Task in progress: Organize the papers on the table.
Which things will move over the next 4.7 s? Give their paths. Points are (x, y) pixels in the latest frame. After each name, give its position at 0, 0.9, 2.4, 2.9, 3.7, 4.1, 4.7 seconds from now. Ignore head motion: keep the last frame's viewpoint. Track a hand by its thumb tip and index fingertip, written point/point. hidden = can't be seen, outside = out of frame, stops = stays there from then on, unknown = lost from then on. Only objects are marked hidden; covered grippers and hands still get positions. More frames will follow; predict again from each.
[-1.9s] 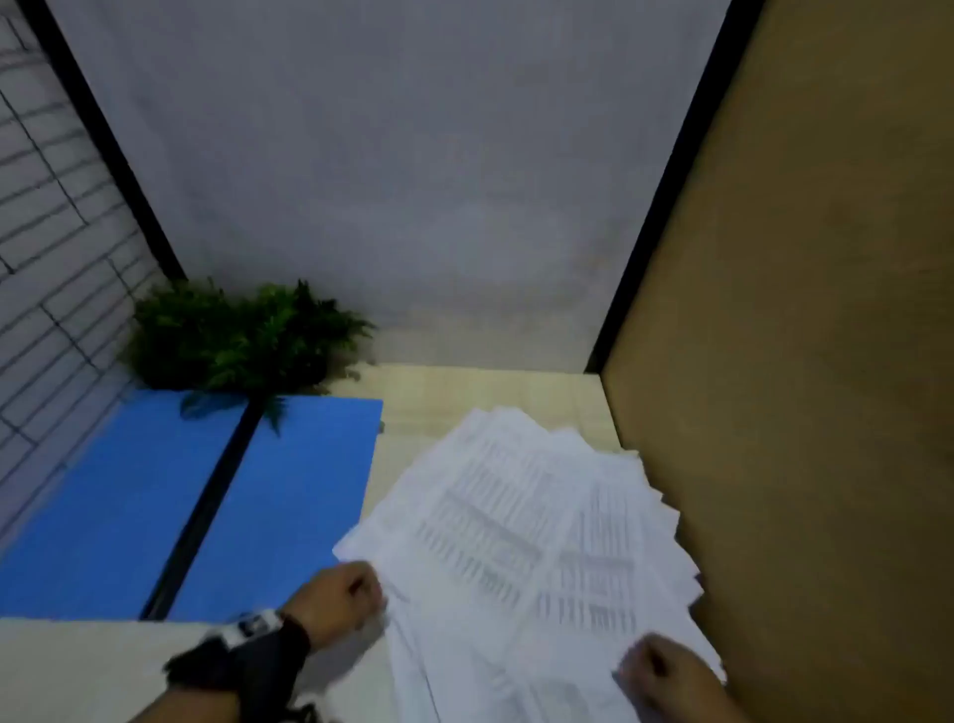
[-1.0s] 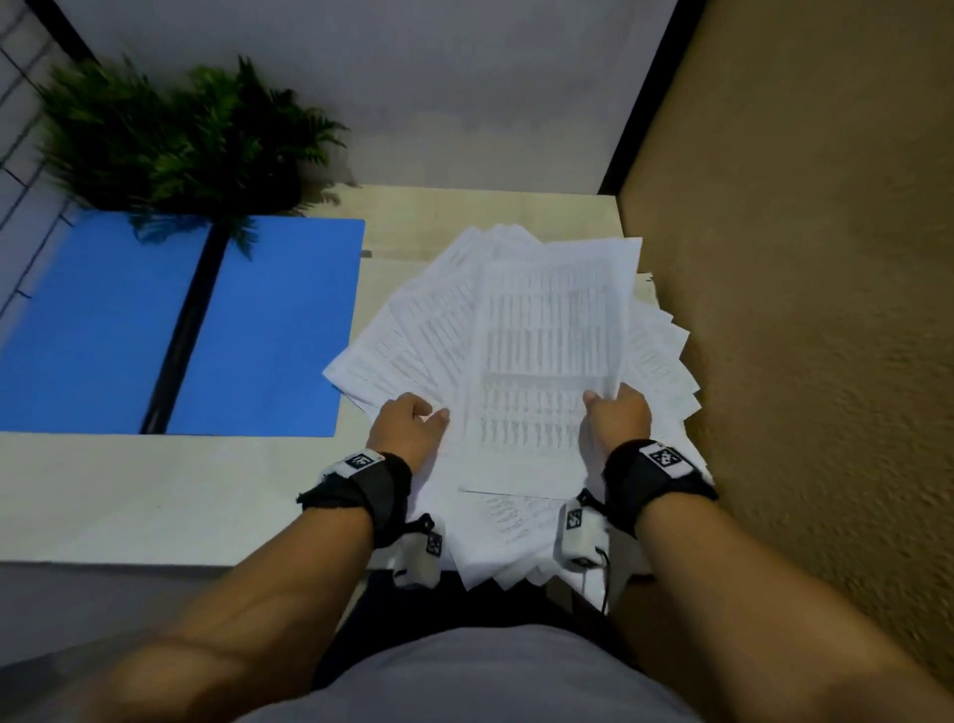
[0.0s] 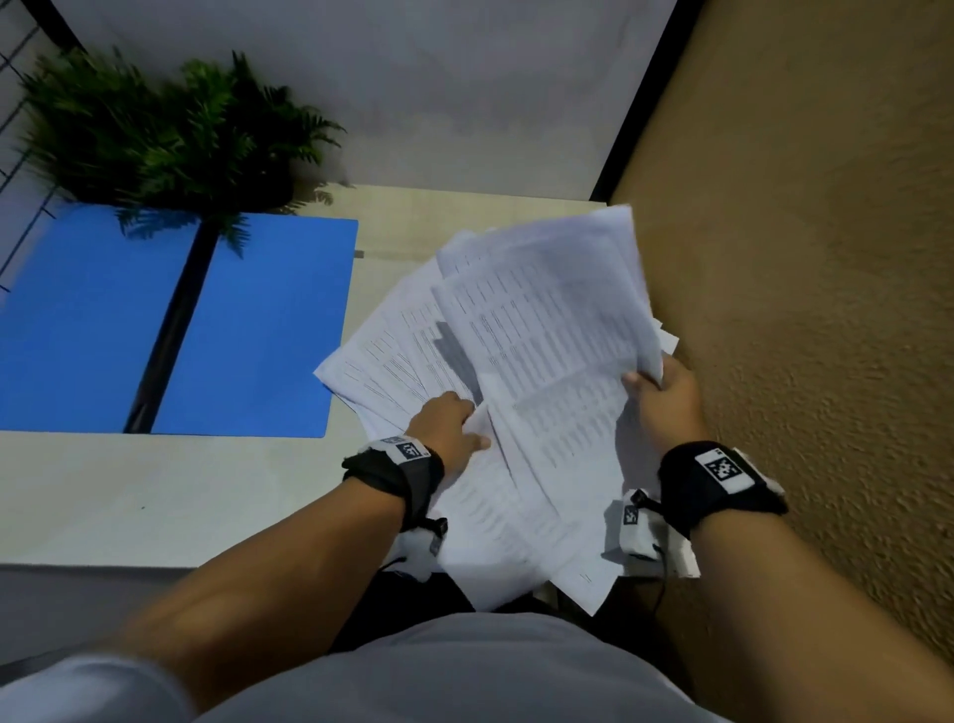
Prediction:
stack of printed white papers: (544, 373) (494, 387) (483, 419) (528, 405) (577, 388) (566, 366) (540, 385)
left hand: (488, 436)/(468, 428) (440, 407)/(433, 407) (424, 447)/(402, 403) (476, 396)/(472, 394) (455, 400)/(460, 382) (431, 337)/(406, 312) (456, 410)/(456, 413)
right hand: (628, 372)/(624, 365) (575, 361)/(585, 360) (599, 418)/(597, 418) (571, 413)/(587, 401) (632, 396)/(641, 397) (621, 373)/(632, 347) (602, 387)/(608, 369)

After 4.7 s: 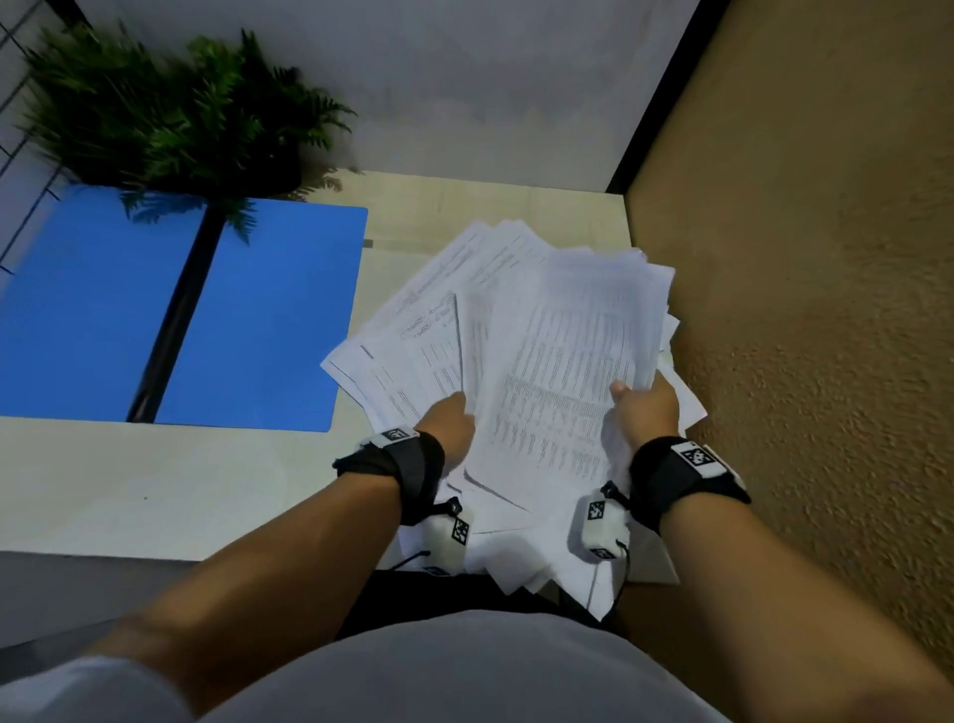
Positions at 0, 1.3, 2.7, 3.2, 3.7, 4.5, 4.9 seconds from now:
stack of printed white papers: (552, 385) (480, 415) (489, 413) (452, 406) (434, 402) (492, 423) (555, 383)
left hand: (465, 407)/(464, 410) (402, 428)/(395, 401) (437, 418)/(404, 400) (373, 439)/(366, 415) (349, 436)/(342, 417) (430, 436)/(416, 418) (406, 353)/(380, 330)
right hand: (615, 388)/(621, 369) (588, 403)/(611, 403) (565, 413)/(568, 421) (535, 362)/(547, 383) (566, 406)/(576, 404) (518, 412)/(532, 411) (603, 406)/(610, 402)

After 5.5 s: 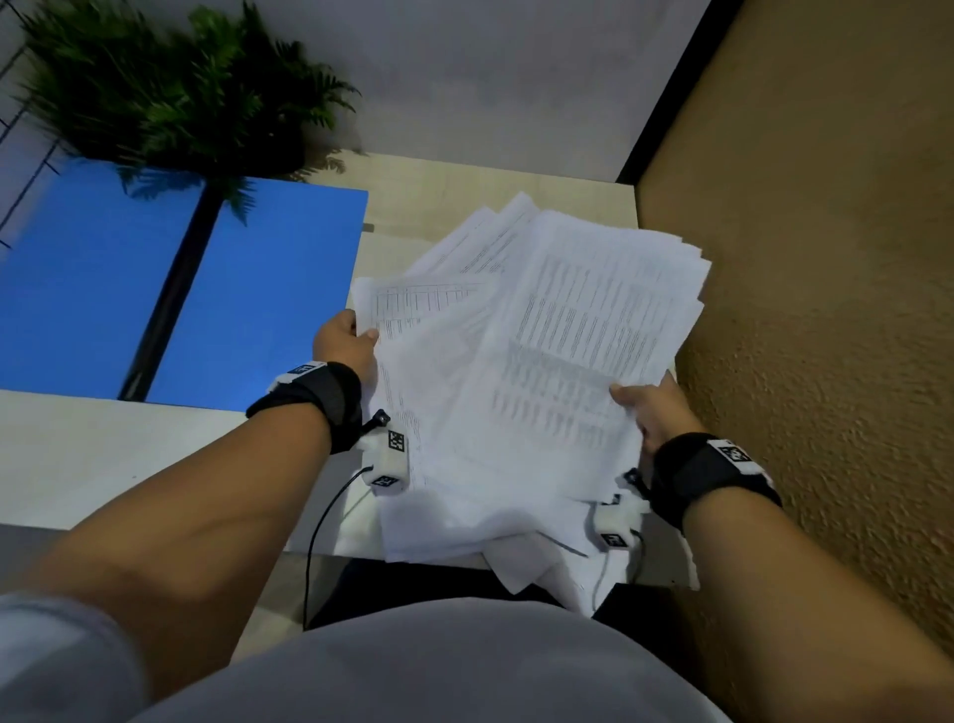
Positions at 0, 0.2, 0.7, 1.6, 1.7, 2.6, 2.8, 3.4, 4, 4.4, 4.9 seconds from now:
stack of printed white papers: (552, 370) (547, 388) (487, 408) (471, 399) (472, 397) (467, 412) (466, 423) (463, 412) (457, 401) (441, 387) (485, 397)
left hand: (373, 333)/(371, 332) (371, 332)/(372, 337) (394, 337)/(388, 366) (413, 417)/(401, 394) (411, 413)/(399, 397) (405, 430)/(395, 394) (413, 428)/(397, 396) (408, 429)/(397, 403) (384, 419)/(376, 396) (384, 392)/(365, 383) (427, 405)/(421, 384)
right hand: (609, 394)/(623, 356) (621, 403)/(613, 363) (555, 370)/(553, 376) (591, 374)/(589, 383) (623, 410)/(634, 427) (859, 267)/(874, 253) (726, 260)/(742, 214) (546, 375)/(560, 338) (566, 428)/(606, 447) (654, 397)/(651, 368) (622, 377)/(590, 395)

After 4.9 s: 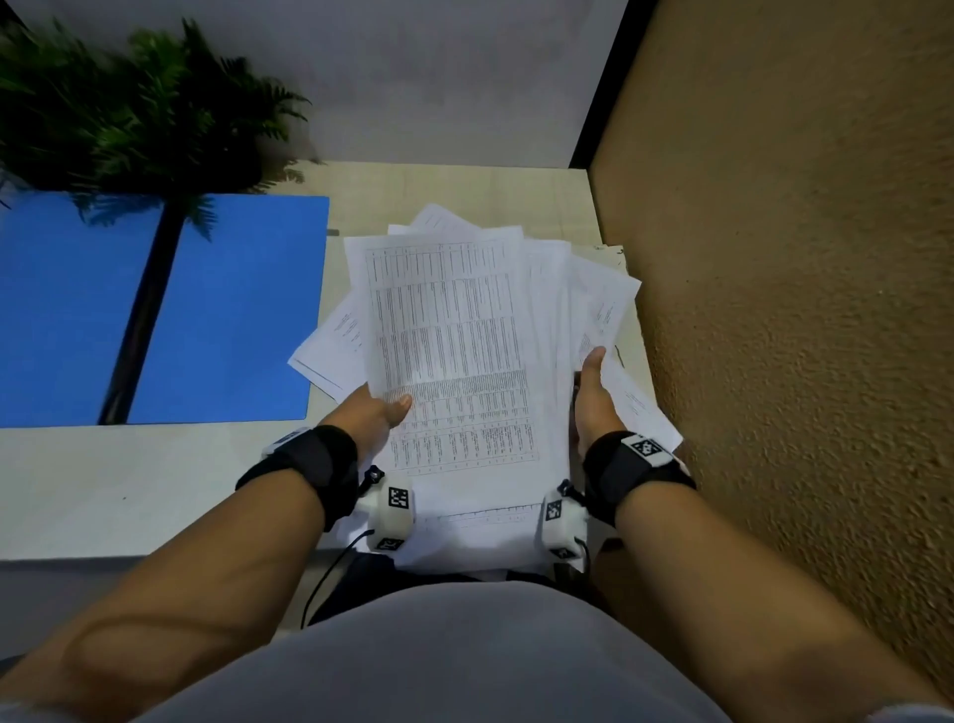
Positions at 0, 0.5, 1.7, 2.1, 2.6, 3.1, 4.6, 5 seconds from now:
stack of printed white papers: (465, 380) (517, 379) (500, 375) (457, 386) (444, 389) (443, 396) (432, 401) (428, 409)
left hand: (409, 394)/(401, 376) (366, 325)/(340, 308) (405, 438)/(408, 424) (414, 403)/(379, 397) (380, 414)/(364, 414) (382, 418)/(371, 414) (359, 433)/(351, 403) (365, 434)/(362, 403)
right hand: (591, 345)/(565, 368) (579, 399)/(584, 382) (586, 349)/(582, 340) (505, 350)/(511, 352) (603, 351)/(606, 353) (792, 227)/(794, 223) (544, 390)/(554, 396) (673, 244)/(668, 204)

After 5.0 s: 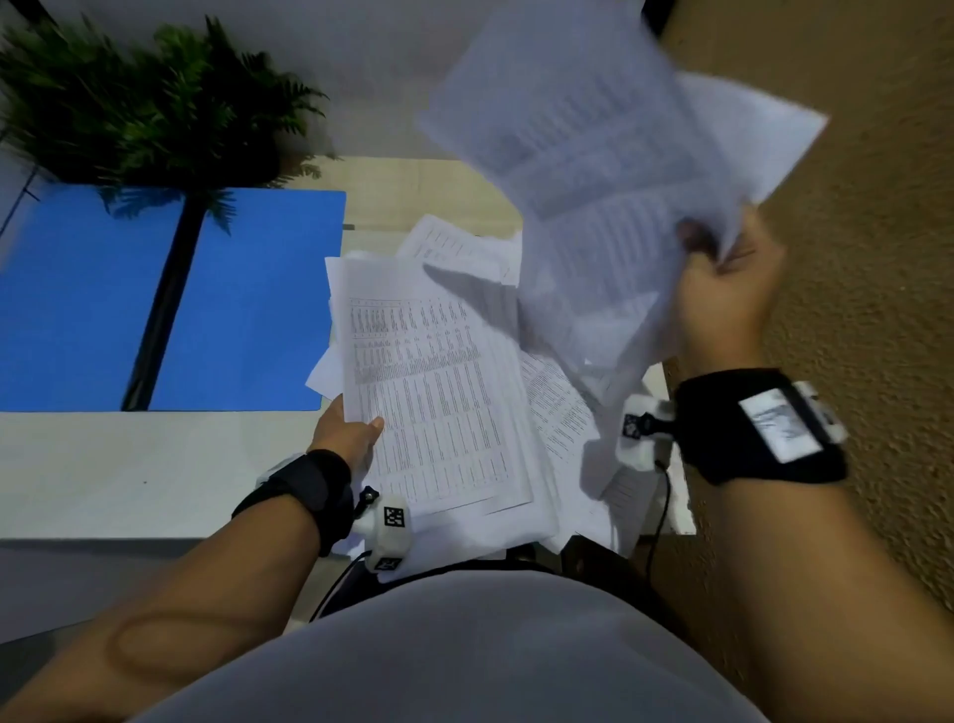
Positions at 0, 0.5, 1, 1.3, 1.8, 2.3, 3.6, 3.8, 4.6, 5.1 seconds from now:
stack of printed white papers: (440, 402) (455, 410) (458, 402) (451, 406) (444, 400) (456, 335) (463, 385) (472, 378) (456, 379) (443, 387)
left hand: (378, 425)/(375, 395) (367, 358)/(371, 380) (386, 390)/(372, 396) (389, 424)/(372, 398) (369, 431)/(363, 404) (377, 353)/(383, 336) (366, 391)/(358, 385) (391, 374)/(358, 385) (378, 416)/(369, 385) (382, 419)/(374, 392)
right hand: (690, 238)/(685, 197) (524, 290)/(513, 278) (530, 407)/(532, 397) (540, 373)/(565, 354) (582, 366)/(598, 372) (584, 386)/(578, 377) (573, 355)/(578, 356) (529, 377)/(535, 381) (625, 363)/(633, 375) (706, 246)/(695, 238)

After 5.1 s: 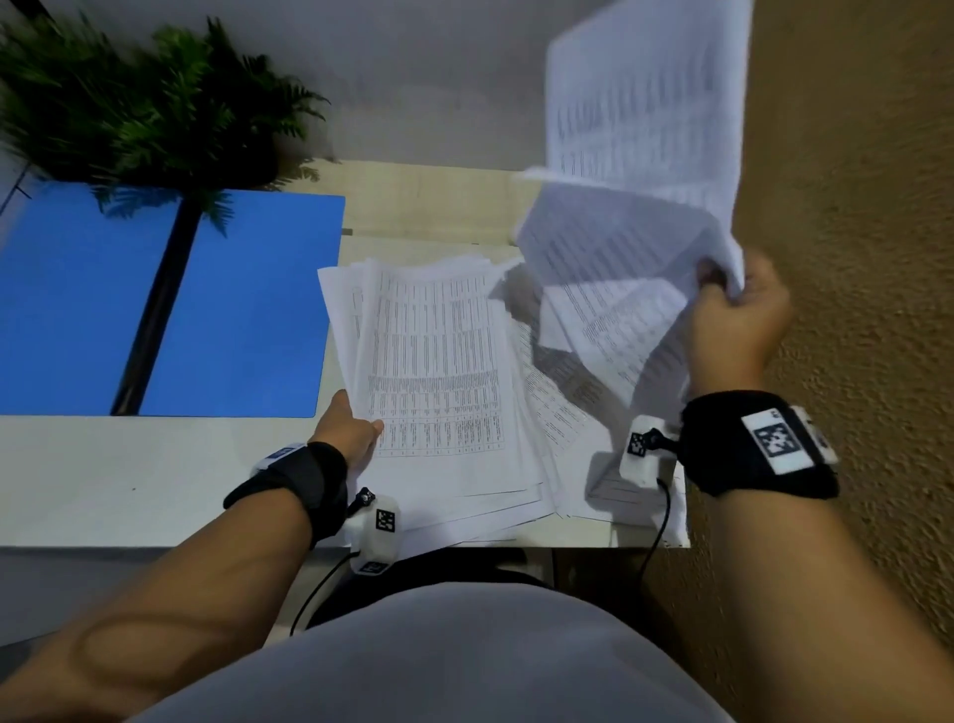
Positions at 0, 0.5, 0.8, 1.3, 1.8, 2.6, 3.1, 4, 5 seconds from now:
stack of printed white papers: (440, 395) (453, 403) (456, 393) (450, 394) (458, 392) (468, 383) (482, 389) (467, 379) (463, 398)
left hand: (377, 427)/(370, 399) (392, 409)/(381, 396) (380, 402)/(366, 399) (375, 418)/(360, 405) (375, 414)/(362, 407) (384, 386)/(352, 382) (360, 382)/(347, 379) (355, 362)/(364, 379) (364, 344)/(363, 327)
right hand: (707, 263)/(696, 255) (530, 384)/(537, 391) (561, 357)/(558, 364) (565, 363)/(594, 345) (618, 346)/(614, 347) (528, 401)/(526, 378) (573, 370)/(577, 365) (541, 339)/(545, 340) (551, 346)/(548, 348)

